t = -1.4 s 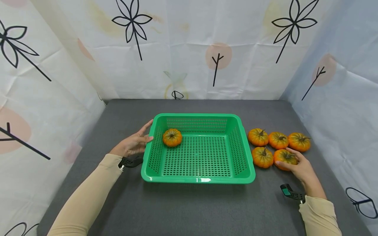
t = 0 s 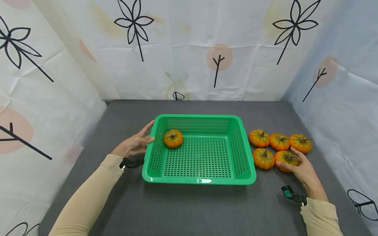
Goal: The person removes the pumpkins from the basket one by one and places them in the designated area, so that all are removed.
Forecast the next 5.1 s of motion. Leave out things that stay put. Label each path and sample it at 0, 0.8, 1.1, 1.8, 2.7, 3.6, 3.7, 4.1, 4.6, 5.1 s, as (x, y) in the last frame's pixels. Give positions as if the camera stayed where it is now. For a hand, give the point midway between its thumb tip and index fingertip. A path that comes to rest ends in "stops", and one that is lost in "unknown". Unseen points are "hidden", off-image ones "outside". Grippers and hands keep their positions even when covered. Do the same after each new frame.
right hand: (286, 154) (294, 130) (280, 119) (216, 115) (172, 129) (171, 136) (171, 137) (169, 139) stops

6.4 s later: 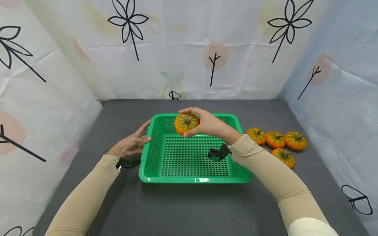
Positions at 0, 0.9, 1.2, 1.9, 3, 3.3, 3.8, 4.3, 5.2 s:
small orange pumpkin: (186, 124) (234, 120) (252, 121) (282, 136) (312, 158) (309, 161) (307, 162) stops
right hand: (179, 125) (229, 118) (248, 119) (280, 130) (314, 150) (311, 153) (309, 154) stops

